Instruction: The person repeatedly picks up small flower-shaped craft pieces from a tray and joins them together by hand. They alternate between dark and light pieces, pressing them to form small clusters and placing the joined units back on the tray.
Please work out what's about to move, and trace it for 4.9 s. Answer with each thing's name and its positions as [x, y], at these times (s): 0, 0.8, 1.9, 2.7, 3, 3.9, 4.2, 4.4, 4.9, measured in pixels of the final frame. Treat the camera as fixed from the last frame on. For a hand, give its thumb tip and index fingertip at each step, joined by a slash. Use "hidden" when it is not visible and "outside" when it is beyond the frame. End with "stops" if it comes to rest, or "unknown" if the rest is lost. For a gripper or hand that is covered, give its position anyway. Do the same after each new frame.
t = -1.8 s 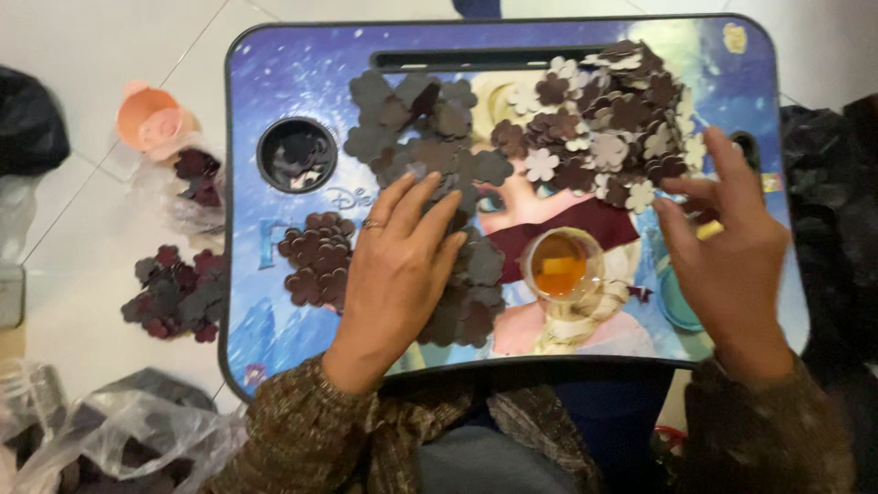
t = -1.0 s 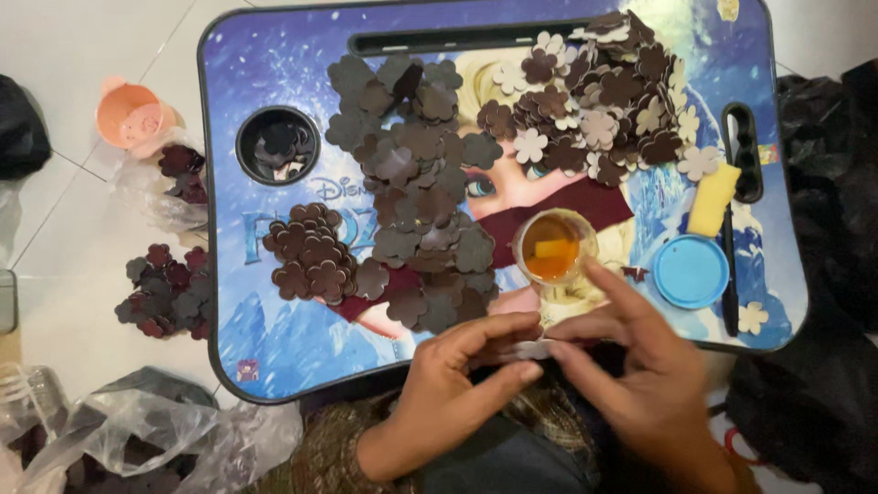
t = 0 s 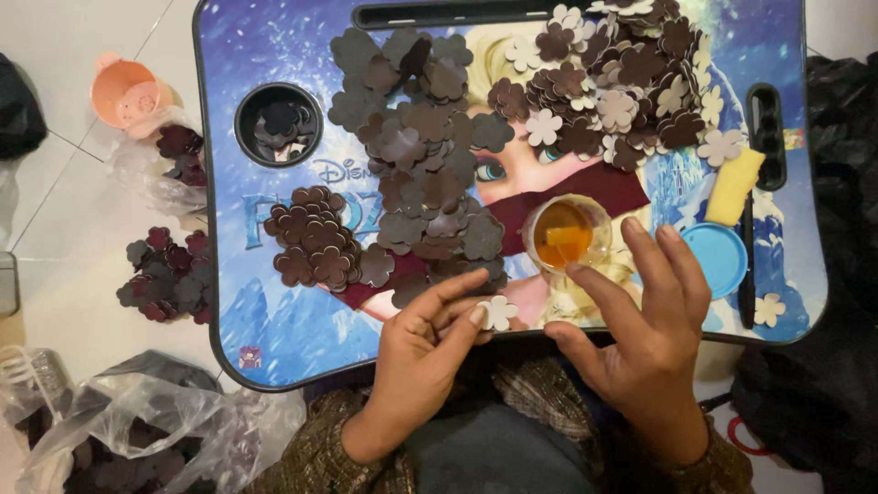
small brown flower cutout with white back: [499, 313] [516, 330] [523, 360] [558, 329] [555, 327] [543, 338] [542, 338] [544, 339] [546, 358]
dark brown flower cutout: hidden hidden hidden hidden [417, 127] [452, 263] [462, 302] [455, 328] [510, 358]
left hand: [476, 315]/[482, 276] [493, 328]/[492, 275] [507, 344]/[508, 285] [419, 164]/[420, 127] [409, 143]/[413, 128] [456, 340]/[456, 332] [455, 328]/[444, 313] [452, 335]/[441, 325] [484, 344]/[502, 309]
right hand: [547, 319]/[581, 270] [548, 359]/[519, 337] [544, 360]/[577, 350] [576, 337]/[612, 304] [570, 338]/[607, 302] [561, 348]/[601, 311] [559, 350]/[599, 312] [568, 355]/[611, 300] [568, 360]/[593, 286]

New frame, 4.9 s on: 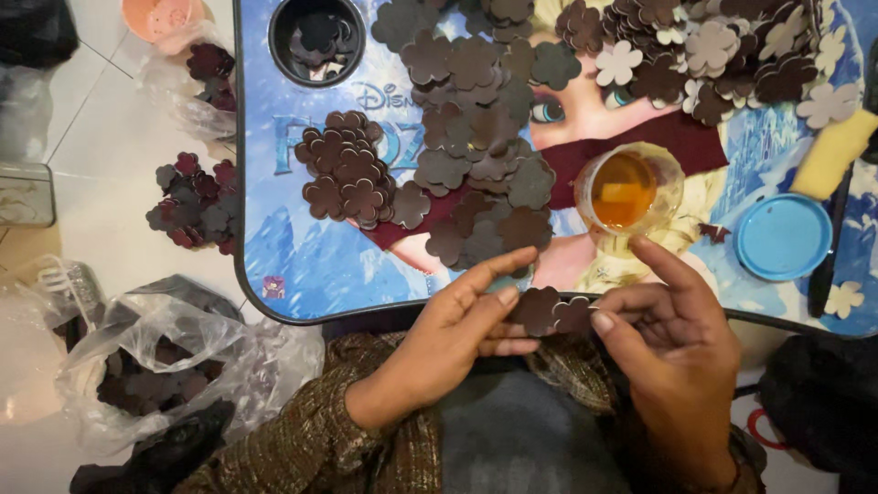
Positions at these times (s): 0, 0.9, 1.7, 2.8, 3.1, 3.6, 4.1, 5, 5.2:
small brown flower cutout with white back: [576, 316] [535, 337] [530, 328] [543, 325] [541, 323] [545, 315] [385, 196] [396, 176] [396, 176]
dark brown flower cutout: [536, 312] [534, 332] [530, 323] [543, 321] [541, 320] [545, 312] [385, 194] [396, 177] [396, 177]
small brown flower cutout with white back: hidden hidden hidden hidden hidden hidden [719, 87] [603, 311] [570, 283]
left hand: [510, 293]/[533, 260] [507, 294]/[530, 263] [521, 329]/[518, 253] [530, 334]/[512, 244] [541, 344]/[522, 241] [534, 339]/[532, 233] [379, 220]/[322, 123] [584, 326]/[590, 276] [556, 284]/[562, 263]
right hand: [602, 320]/[642, 243] [556, 335]/[582, 242] [581, 324]/[620, 242] [563, 325]/[607, 245] [560, 327]/[602, 249] [556, 326]/[593, 237] [705, 116]/outside [628, 318]/[699, 222] [630, 250]/[687, 192]

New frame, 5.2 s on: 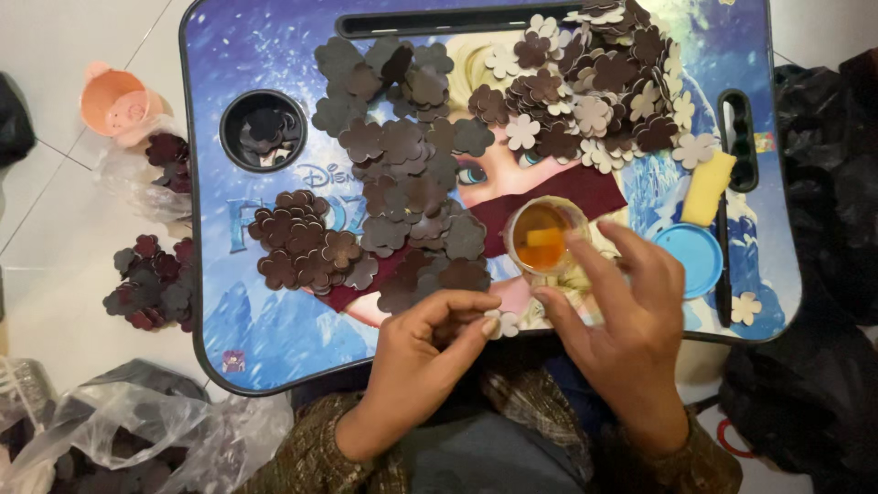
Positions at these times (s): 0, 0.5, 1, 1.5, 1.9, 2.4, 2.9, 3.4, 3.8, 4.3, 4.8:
small brown flower cutout with white back: [502, 324] [474, 310] [473, 312] [487, 323] [485, 330] [486, 333] [494, 353] [528, 326] [523, 321] [521, 319] [530, 331]
dark brown flower cutout: hidden hidden hidden hidden hidden hidden hidden hidden hidden [399, 128] [465, 317]
left hand: [489, 327]/[494, 307] [459, 314]/[466, 281] [456, 317]/[460, 278] [466, 326]/[467, 276] [466, 334]/[470, 278] [465, 329]/[463, 271] [473, 345]/[479, 284] [369, 219]/[365, 199] [392, 149]/[386, 114] [407, 126]/[396, 117] [450, 317]/[456, 276]
right hand: [546, 290]/[577, 238] [517, 272]/[544, 227] [523, 323]/[557, 271] [535, 368]/[515, 340] [511, 352]/[488, 329] [519, 361]/[496, 338] [517, 349]/[538, 330] [546, 332]/[570, 292] [545, 329]/[564, 285] [542, 328]/[560, 281] [556, 340]/[581, 280]

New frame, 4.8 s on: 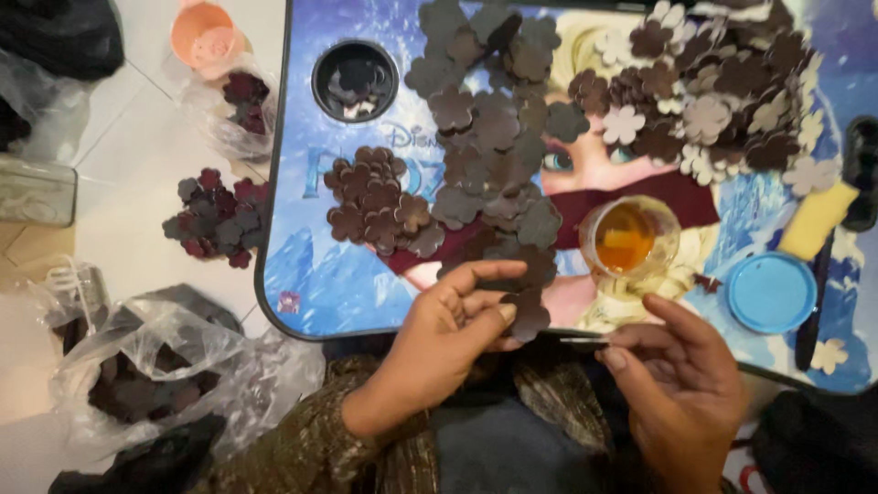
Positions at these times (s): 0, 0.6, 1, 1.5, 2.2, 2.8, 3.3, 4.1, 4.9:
small brown flower cutout with white back: [586, 342] [539, 353] [533, 346] [523, 344] [527, 357] [519, 349] [358, 201] stops
dark brown flower cutout: [524, 314] [533, 349] [530, 342] [523, 340] [527, 353] [519, 347] [358, 203] stops
small brown flower cutout with white back: hidden hidden hidden hidden hidden hidden [803, 172] [558, 352] [535, 333]
left hand: [508, 311]/[520, 270] [496, 325]/[526, 299] [499, 321]/[524, 293] [519, 347]/[514, 284] [514, 350]/[509, 281] [506, 348]/[494, 273] [356, 221]/[306, 152] [541, 359]/[553, 307] [515, 330]/[521, 265]
right hand: [613, 356]/[653, 300] [566, 361]/[596, 290] [556, 348]/[591, 281] [554, 355]/[594, 286] [541, 362]/[572, 289] [556, 364]/[593, 284] [805, 180]/outside [574, 377]/[593, 366] [557, 362]/[544, 331]

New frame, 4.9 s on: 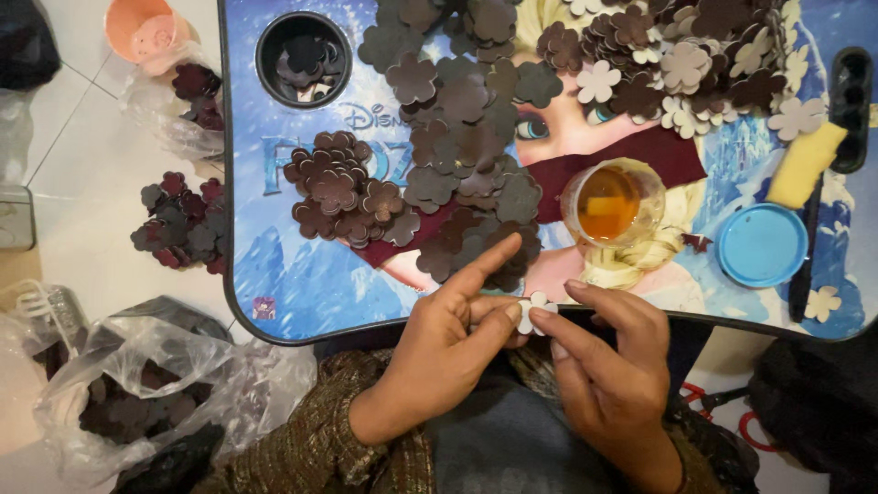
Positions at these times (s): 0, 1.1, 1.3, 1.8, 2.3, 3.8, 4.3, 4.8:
small brown flower cutout with white back: [535, 313] [529, 319] [529, 322] [536, 329] [581, 291] [575, 328] [532, 327] [525, 320]
left hand: [514, 312]/[514, 242] [507, 317]/[501, 243] [505, 316]/[502, 245] [516, 321]/[517, 248] [432, 67]/[426, 44] [506, 300]/[530, 262] [486, 299]/[518, 270] [487, 298]/[514, 266]
right hand: [561, 340]/[545, 311] [606, 372]/[596, 342] [630, 343]/[628, 340] [563, 333]/[601, 317] [605, 303]/[636, 248] [604, 336]/[632, 267] [559, 332]/[584, 256] [548, 321]/[581, 248]

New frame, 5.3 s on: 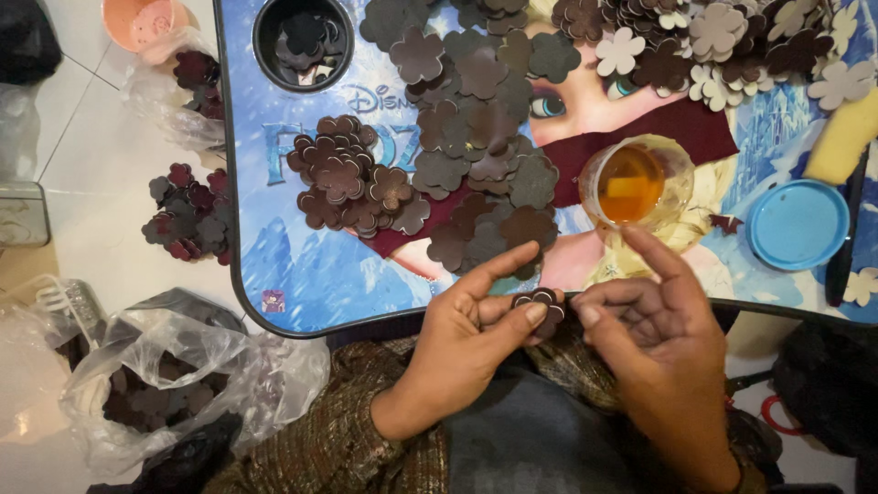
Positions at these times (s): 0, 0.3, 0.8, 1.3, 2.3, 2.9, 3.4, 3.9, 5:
small brown flower cutout with white back: [539, 312] [539, 312] [546, 318] [540, 318] [443, 256] hidden hidden hidden hidden
dark brown flower cutout: [539, 307] [539, 308] [546, 314] [540, 314] [443, 256] hidden hidden hidden hidden
small brown flower cutout with white back: hidden hidden hidden hidden hidden hidden [803, 100] [636, 305] [538, 261]
left hand: [533, 311]/[532, 249] [534, 312]/[532, 250] [533, 330]/[509, 244] [528, 328]/[507, 247] [440, 270]/[401, 181] [364, 177]/[298, 96] [370, 188]/[301, 114] [598, 328]/[606, 270] [524, 263]/[533, 217]
right hand: [587, 314]/[629, 234] [569, 325]/[607, 237] [571, 327]/[604, 243] [564, 325]/[597, 243] [800, 187]/[872, 99] [809, 67]/outside [798, 124]/outside [647, 329]/[678, 311] [627, 255]/[675, 197]

